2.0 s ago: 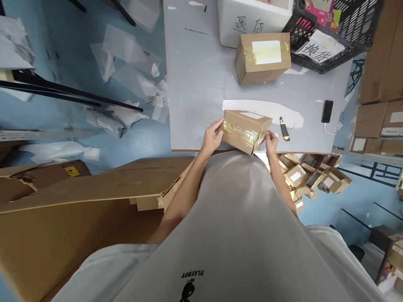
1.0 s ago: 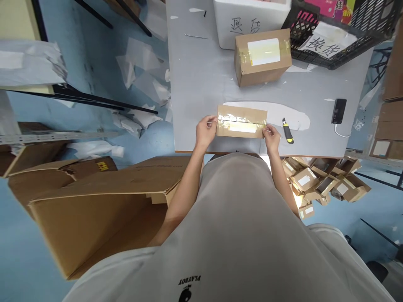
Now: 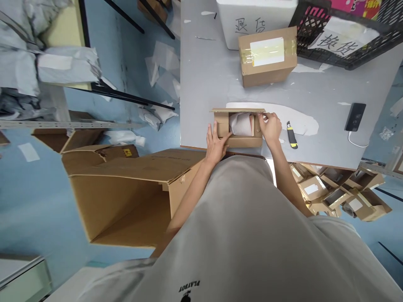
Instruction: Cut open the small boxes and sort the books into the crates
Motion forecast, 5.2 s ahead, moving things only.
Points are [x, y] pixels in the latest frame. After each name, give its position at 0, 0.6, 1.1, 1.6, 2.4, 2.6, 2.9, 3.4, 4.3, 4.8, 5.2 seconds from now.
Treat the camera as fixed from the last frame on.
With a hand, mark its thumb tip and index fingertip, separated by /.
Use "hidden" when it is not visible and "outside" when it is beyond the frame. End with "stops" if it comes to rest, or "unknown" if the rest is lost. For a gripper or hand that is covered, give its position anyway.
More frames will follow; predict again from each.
small taped cardboard box: [238, 128] [238, 127] [238, 124] [233, 125] [227, 132] [229, 131] [235, 135] stops
small pink book: hidden hidden hidden [246, 120] [254, 132] [246, 126] [247, 123] [257, 123] [261, 126] [266, 125] [259, 131]
left hand: [229, 145]/[230, 133] [235, 144]/[238, 133] [238, 127]/[239, 113] [233, 129]/[237, 113] [234, 128]/[238, 113] [228, 123]/[232, 113] [229, 126]/[231, 119] [233, 118]/[231, 102] [249, 129]/[247, 119] [263, 138]/[260, 126] [252, 132]/[254, 125]
right hand: [260, 113]/[261, 115] [260, 126]/[258, 131] [254, 125]/[254, 130] [248, 126]/[247, 127] [265, 141]/[268, 145] [259, 132]/[262, 136] [255, 125]/[258, 129] [273, 134]/[273, 136] [274, 136]/[270, 137] [272, 139]/[267, 139] [271, 140]/[270, 134]

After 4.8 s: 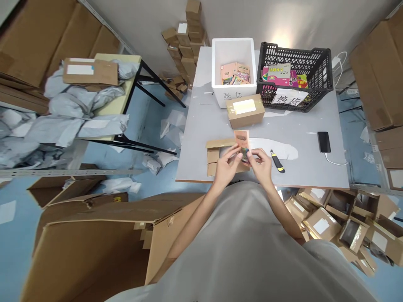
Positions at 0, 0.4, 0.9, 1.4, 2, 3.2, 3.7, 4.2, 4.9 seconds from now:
small pink book: [242, 144] [239, 150] [236, 147] [239, 140] [238, 145] [239, 147] [238, 145] [235, 152] [238, 147]
left hand: [241, 154]/[240, 147] [232, 150]/[236, 148] [227, 154]/[229, 149] [236, 158]/[241, 150] [230, 156]/[231, 154] [227, 157]/[228, 155] [234, 165]/[237, 162] [225, 160]/[230, 158] [234, 162]/[233, 154]
right hand: [247, 153]/[246, 155] [248, 155]/[248, 152] [244, 155]/[246, 156] [236, 155]/[237, 148] [246, 153]/[248, 147] [243, 154]/[243, 151] [230, 162]/[234, 155] [240, 157]/[240, 154] [238, 155]/[239, 155]

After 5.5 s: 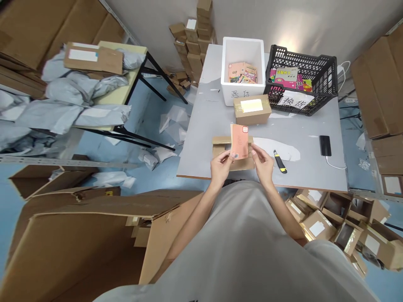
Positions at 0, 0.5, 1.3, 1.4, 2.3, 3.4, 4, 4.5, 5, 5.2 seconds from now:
small pink book: [239, 142] [246, 146] [244, 148] [241, 147] [241, 152] [241, 157] [251, 152] [239, 146] [243, 151] [243, 161]
left hand: [237, 153]/[237, 151] [236, 151]/[233, 143] [238, 152]/[237, 149] [233, 148]/[232, 147] [232, 154]/[231, 152] [230, 151]/[231, 153] [254, 169]/[262, 168] [232, 148]/[233, 145] [234, 155]/[236, 150] [237, 164]/[235, 157]
right hand: [250, 151]/[251, 145] [252, 152]/[248, 151] [250, 151]/[247, 151] [248, 151]/[246, 150] [252, 152]/[251, 150] [253, 154]/[249, 158] [245, 152]/[236, 152] [244, 152]/[244, 149] [247, 154]/[246, 151] [249, 159]/[247, 158]

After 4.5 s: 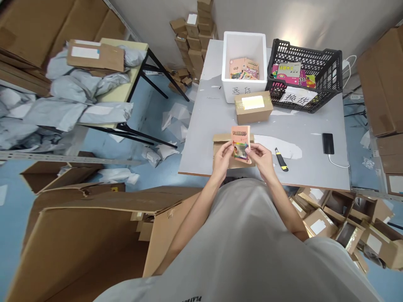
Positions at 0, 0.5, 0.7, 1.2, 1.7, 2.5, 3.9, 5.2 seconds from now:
small taped cardboard box: [231, 151] [231, 151] [231, 151] [231, 151] [231, 152] [266, 174] outside hidden
small pink book: [241, 143] [244, 148] [244, 159] [240, 66] [240, 66] [240, 66] hidden hidden
left hand: [233, 145]/[233, 142] [234, 152]/[237, 147] [237, 161]/[236, 154] [203, 74]/[195, 61] unknown
right hand: [244, 150]/[244, 146] [247, 152]/[247, 149] [249, 157]/[248, 155] [252, 84]/[250, 80] [256, 151]/[255, 153] [290, 179]/[281, 171] outside [151, 289]/[162, 271]

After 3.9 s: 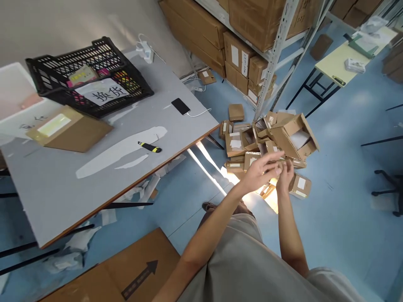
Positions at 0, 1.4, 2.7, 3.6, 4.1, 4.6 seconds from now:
left hand: [281, 169]/[285, 153] outside outside outside outside outside
right hand: [285, 162]/[285, 158] outside outside outside outside outside

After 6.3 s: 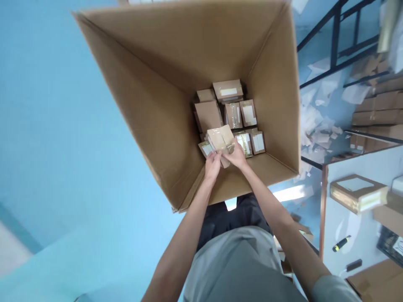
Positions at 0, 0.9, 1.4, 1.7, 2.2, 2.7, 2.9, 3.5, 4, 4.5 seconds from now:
small box with shiny tape: [221, 140] outside [361, 214] stops
small box with handwriting: [244, 144] [244, 144] [244, 144] [244, 144] [240, 140] [251, 148] [264, 157] outside [395, 232] [378, 213]
left hand: [222, 151]/[222, 152] [381, 235]/[379, 221] [279, 173]/[277, 168] [244, 164]/[239, 158] [253, 146]/[233, 143] unknown
right hand: [219, 153]/[233, 136] [387, 231]/outside [377, 205]/[383, 204] [290, 163]/[288, 154] [273, 165]/[275, 160] [269, 162]/[271, 159] [275, 169]/[276, 156] [383, 249]/[401, 267] [378, 217]/[378, 215] [254, 147]/[263, 139]

